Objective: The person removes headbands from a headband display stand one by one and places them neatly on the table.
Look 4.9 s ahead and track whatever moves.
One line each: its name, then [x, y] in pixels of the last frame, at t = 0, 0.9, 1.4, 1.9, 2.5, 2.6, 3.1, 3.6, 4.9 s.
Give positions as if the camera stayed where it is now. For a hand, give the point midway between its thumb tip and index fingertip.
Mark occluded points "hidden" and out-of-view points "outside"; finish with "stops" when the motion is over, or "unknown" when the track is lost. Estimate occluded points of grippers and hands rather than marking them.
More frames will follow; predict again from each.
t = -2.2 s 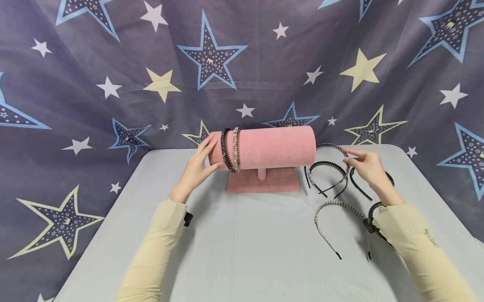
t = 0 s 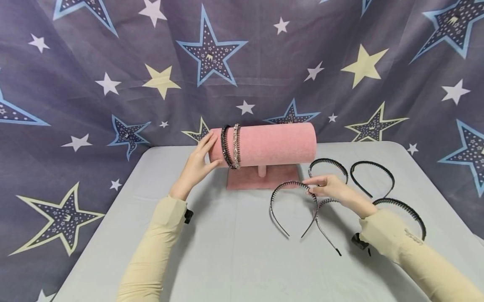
black toothed headband with silver trim: [293, 206] [288, 213] [288, 215] stops
right hand: [302, 185] [294, 193] [293, 195] [292, 197] [291, 195] [291, 192] [292, 181] [291, 169] [288, 146]

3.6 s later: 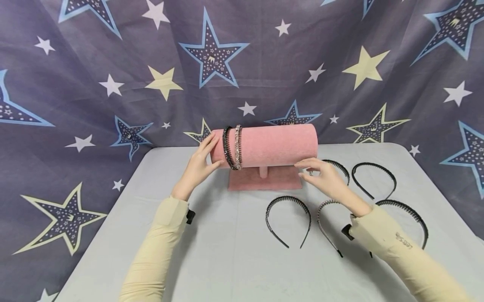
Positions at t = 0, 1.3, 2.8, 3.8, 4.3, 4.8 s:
right hand: [292, 170] [289, 148] stops

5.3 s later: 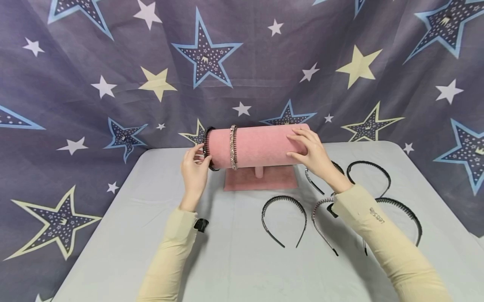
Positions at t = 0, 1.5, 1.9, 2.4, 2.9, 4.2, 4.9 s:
black beaded headband: [208, 148] [194, 163] [193, 169] [196, 177] [199, 193] [225, 214] [232, 219]
left hand: [203, 149] [180, 160] [176, 164] [175, 170] [178, 181] [205, 196] [214, 200]

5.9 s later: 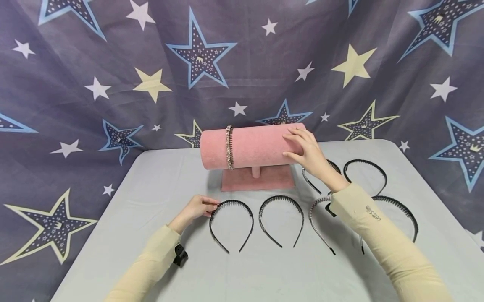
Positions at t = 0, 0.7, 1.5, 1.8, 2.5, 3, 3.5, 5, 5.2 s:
pink rhinestone headband: [228, 147] [228, 147] [228, 147] [228, 147] [228, 147] [228, 147] [229, 147] [220, 146] [217, 146]
left hand: [214, 204] [215, 205] [215, 188] [215, 180] [218, 167] [222, 161] [224, 158] [216, 157] [212, 157]

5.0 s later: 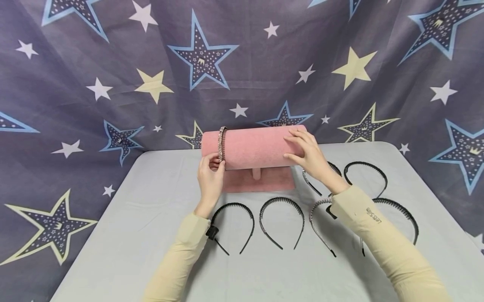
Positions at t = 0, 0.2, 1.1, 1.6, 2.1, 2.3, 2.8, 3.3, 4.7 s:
pink rhinestone headband: [222, 147] [218, 147] [206, 148] [201, 149] [195, 151] [192, 152] [185, 158] [177, 164] [179, 198]
left hand: [217, 158] [213, 158] [201, 158] [195, 159] [187, 160] [182, 162] [171, 166] [159, 170] [155, 187]

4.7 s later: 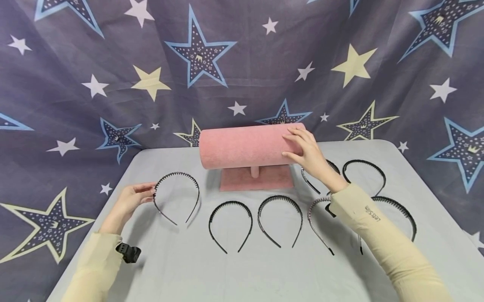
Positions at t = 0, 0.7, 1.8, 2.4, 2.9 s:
pink rhinestone headband: [177, 196] [177, 213] [180, 221] [181, 222] hidden
left hand: [152, 186] [155, 201] [160, 208] [162, 209] unknown

